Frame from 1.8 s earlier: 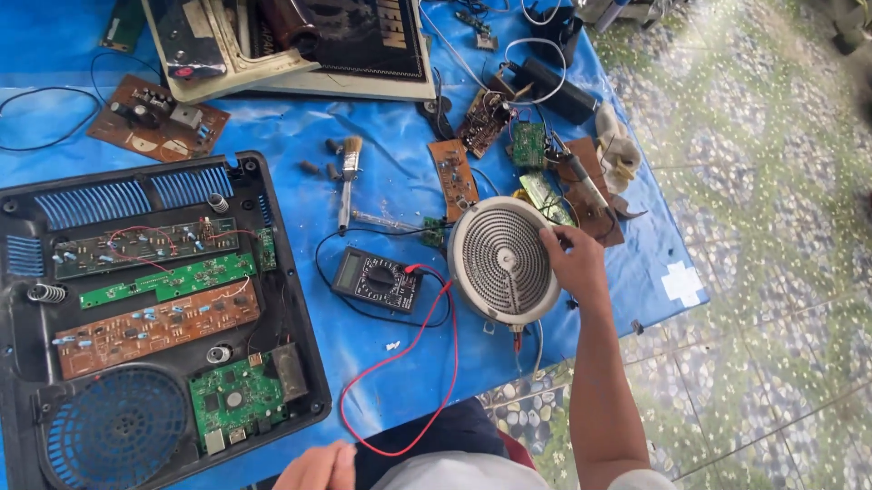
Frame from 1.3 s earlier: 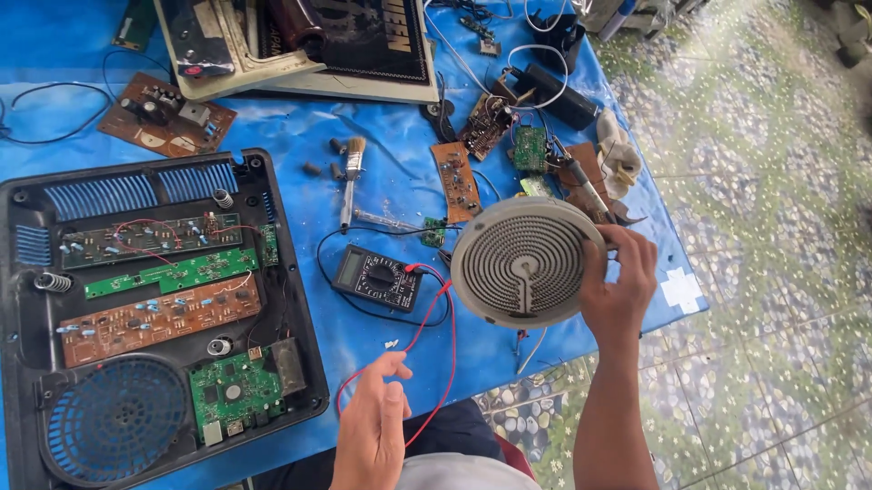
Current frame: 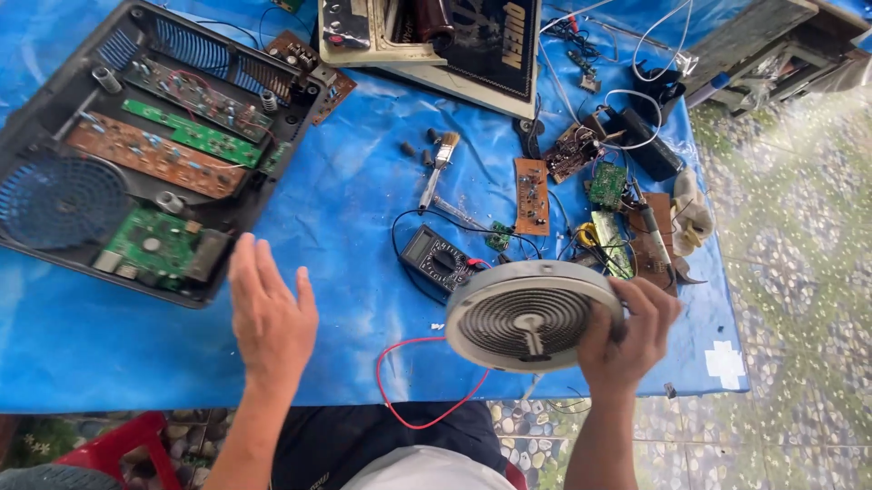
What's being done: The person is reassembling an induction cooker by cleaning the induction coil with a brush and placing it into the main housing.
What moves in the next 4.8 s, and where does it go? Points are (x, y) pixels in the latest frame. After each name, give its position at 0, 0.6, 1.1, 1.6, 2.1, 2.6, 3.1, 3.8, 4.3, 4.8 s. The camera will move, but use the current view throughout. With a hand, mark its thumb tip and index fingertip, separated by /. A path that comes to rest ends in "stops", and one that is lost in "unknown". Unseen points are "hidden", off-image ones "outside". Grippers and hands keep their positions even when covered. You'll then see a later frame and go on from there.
round cooker heating coil: (531, 318) (339, 274) (313, 337) (297, 357) (318, 311) (332, 305) stops
left hand: (301, 267)/(264, 242) (212, 317)/(245, 270) (199, 329)/(249, 283) (168, 322)/(224, 297) (261, 309)/(230, 289) (287, 320)/(244, 289) (311, 332)/(282, 290) stops
right hand: (599, 297)/(616, 281) (384, 255)/(392, 225) (370, 360)/(380, 340) (304, 462)/(314, 464) (343, 413)/(337, 407) (378, 394)/(368, 389) (431, 350)/(427, 345) (465, 326)/(459, 317) (462, 337)/(456, 327) (439, 354)/(441, 348)

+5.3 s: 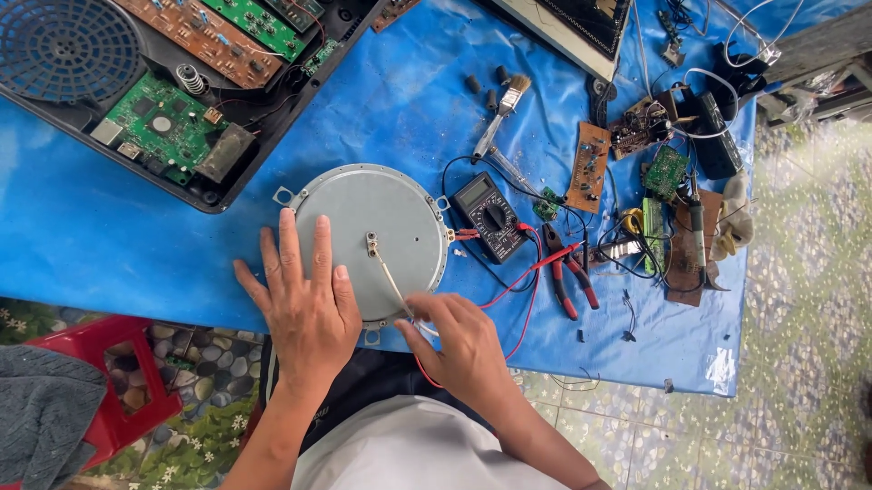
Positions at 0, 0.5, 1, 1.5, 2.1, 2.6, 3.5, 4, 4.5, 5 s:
small paintbrush: (500, 116) (500, 116) (500, 116) (500, 116) (500, 116) (500, 116) (500, 116) (500, 111) (514, 134) (510, 229)
left hand: (339, 266)/(321, 218) (340, 265)/(322, 218) (338, 266)/(322, 220) (338, 266)/(321, 219) (338, 263)/(326, 212) (340, 266)/(328, 214) (328, 256)/(277, 212) (297, 229)/(261, 199) (304, 239)/(287, 204) (304, 246)/(284, 209)
right hand: (399, 325)/(408, 304) (414, 269)/(412, 259) (384, 276)/(393, 254) (542, 245)/(547, 226) (531, 261)/(539, 235) (525, 265)/(539, 230) (572, 228)/(581, 204) (509, 140)/(490, 119) (499, 138)/(506, 126) (496, 230)/(489, 226)

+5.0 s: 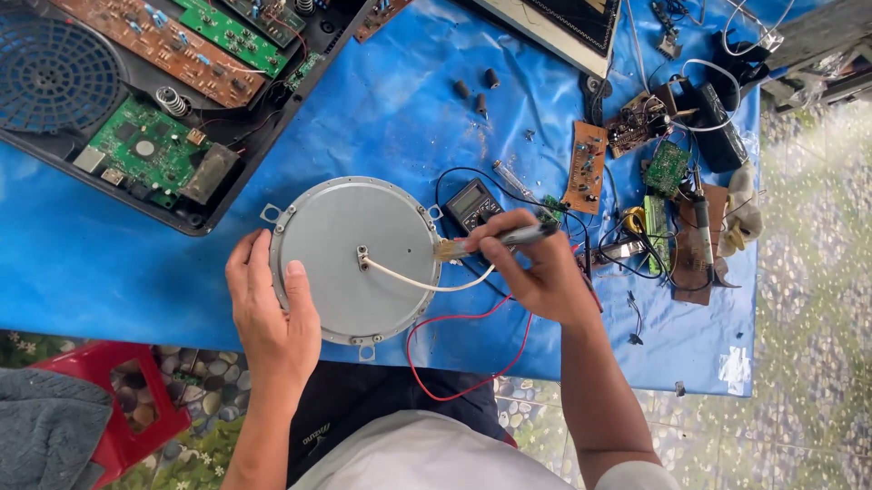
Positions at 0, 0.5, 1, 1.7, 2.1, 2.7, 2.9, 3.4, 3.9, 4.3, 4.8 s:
round cooker heating coil: (357, 260) (356, 262) (355, 262) (355, 287) (360, 293) (398, 265) (425, 280) (425, 288) (418, 294) (413, 294) (391, 295)
small paintbrush: (497, 241) (496, 257) (461, 308) (438, 325) (519, 252) (535, 220) (590, 173) (509, 184) (532, 156) (522, 208) (514, 156)
left hand: (288, 267)/(268, 231) (284, 280)/(260, 245) (308, 282)/(266, 241) (360, 314)/(301, 246) (359, 313)/(316, 257) (414, 308)/(380, 252) (437, 328)/(412, 269) (434, 343)/(420, 288) (429, 347)/(408, 296) (427, 347)/(406, 297) (400, 348)/(368, 296)
right hand: (482, 243)/(474, 240) (489, 257)/(469, 257) (427, 281)/(426, 278) (413, 284)/(407, 277) (498, 227)/(478, 220) (507, 218)/(503, 211) (547, 162)/(545, 172) (476, 192)/(478, 201) (499, 156)/(501, 175) (494, 223)/(490, 229) (483, 149)/(493, 173)

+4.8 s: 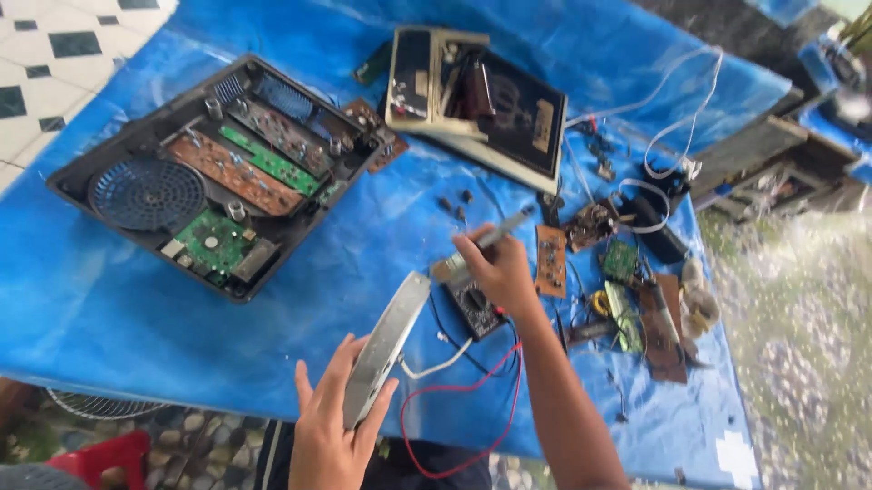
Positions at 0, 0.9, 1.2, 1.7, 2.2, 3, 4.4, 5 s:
round cooker heating coil: (387, 348) (354, 342) (390, 307) (390, 303) (367, 316) (367, 315) (349, 318) (341, 318)
small paintbrush: (481, 245) (442, 269) (487, 249) (488, 257) (472, 233) (501, 232) (420, 279) (408, 268)
left hand: (393, 389)/(369, 342) (338, 388)/(300, 355) (371, 354)/(336, 318) (393, 328)/(362, 295) (360, 356)/(313, 330) (357, 355)/(313, 328) (355, 348)/(313, 321) (352, 345)/(310, 319)
right hand: (456, 238)/(466, 256) (424, 266)/(411, 274) (461, 239)/(443, 234) (502, 236)/(442, 243) (469, 215)/(449, 238) (491, 215)/(466, 240) (382, 294)/(373, 285) (366, 297)/(368, 283)

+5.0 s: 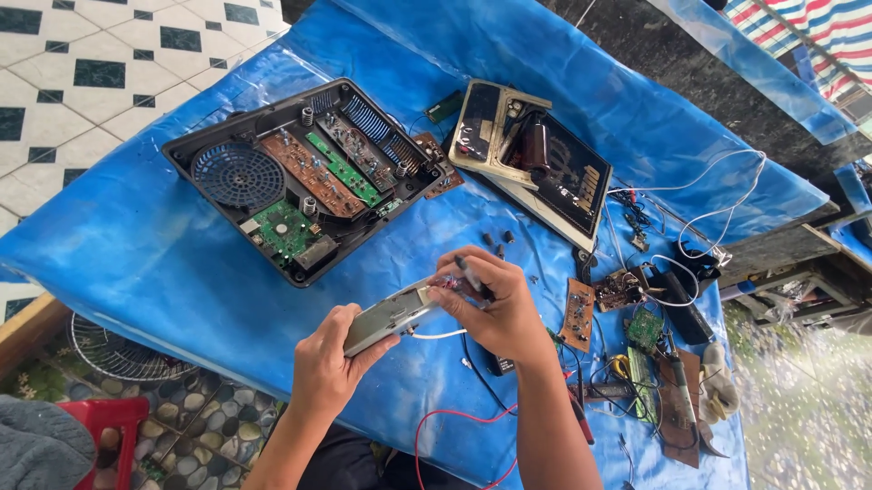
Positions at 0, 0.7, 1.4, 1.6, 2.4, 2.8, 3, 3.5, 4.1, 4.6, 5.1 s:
round cooker heating coil: (395, 314) (395, 307) (394, 308) (394, 308) (392, 311) (396, 302) (395, 302) (384, 297) (376, 290) (424, 335) (435, 372)
small paintbrush: (473, 279) (474, 270) (475, 261) (484, 258) (492, 273) (550, 266) (508, 268) (525, 277) (518, 271) (508, 262) (508, 262)
left hand: (393, 345)/(360, 311) (393, 339)/(362, 307) (395, 340)/(362, 310) (396, 340)/(363, 308) (391, 342)/(358, 309) (381, 334)/(349, 305) (378, 331)/(345, 303) (360, 318)/(331, 294) (347, 308)/(319, 289) (410, 374)/(387, 339) (432, 429)/(410, 392)
right hand: (432, 296)/(432, 285) (427, 279)/(433, 277) (426, 289)/(449, 289) (429, 290)/(430, 279) (440, 291)/(430, 276) (579, 241)/(530, 255) (509, 247)/(486, 272) (531, 256)/(508, 275) (520, 251)/(512, 279) (507, 276)/(471, 304) (492, 346)/(473, 320)

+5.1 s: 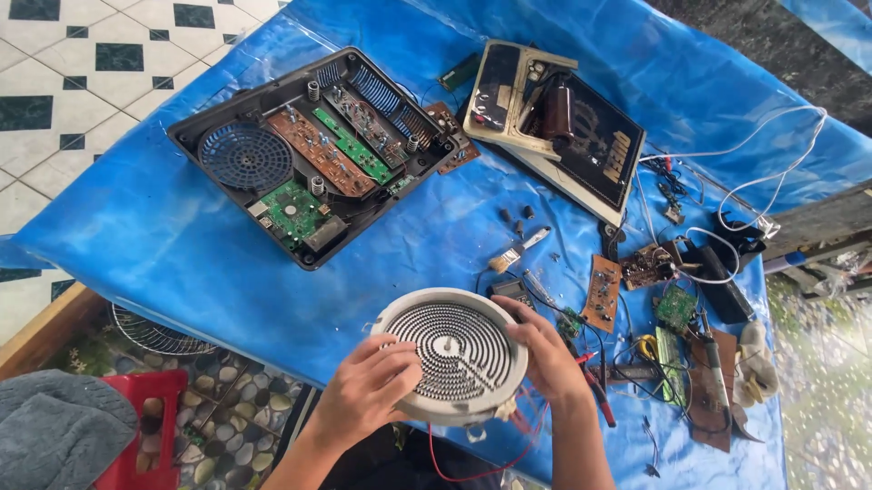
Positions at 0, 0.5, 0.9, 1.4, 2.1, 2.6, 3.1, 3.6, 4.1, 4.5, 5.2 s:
round cooker heating coil: (448, 354) (487, 285) (473, 279) (468, 269) (461, 290) (459, 272) (383, 220) (360, 217) stops
black cooker housing with circuit boards: (312, 158) (312, 158) (312, 157) (306, 160) (319, 165) (335, 217) (356, 246) (353, 248) stops
left hand: (443, 413)/(420, 376) (356, 259)/(319, 243) (342, 251)/(326, 239) (351, 251)/(306, 219) (197, 100)/(213, 147) (220, 223)/(228, 258) (257, 303)/(255, 336) (259, 303)/(260, 337) (258, 304)/(259, 338) (258, 303)/(259, 337) (251, 300)/(261, 340)
right hand: (508, 328)/(489, 300) (544, 315)/(548, 282) (531, 305)/(537, 277) (523, 291)/(528, 261) (515, 311)/(518, 285) (513, 295)/(516, 267) (439, 232)/(442, 202) (414, 216)/(405, 192) (418, 209)/(406, 192) (415, 209)/(402, 196) (415, 206)/(411, 188)

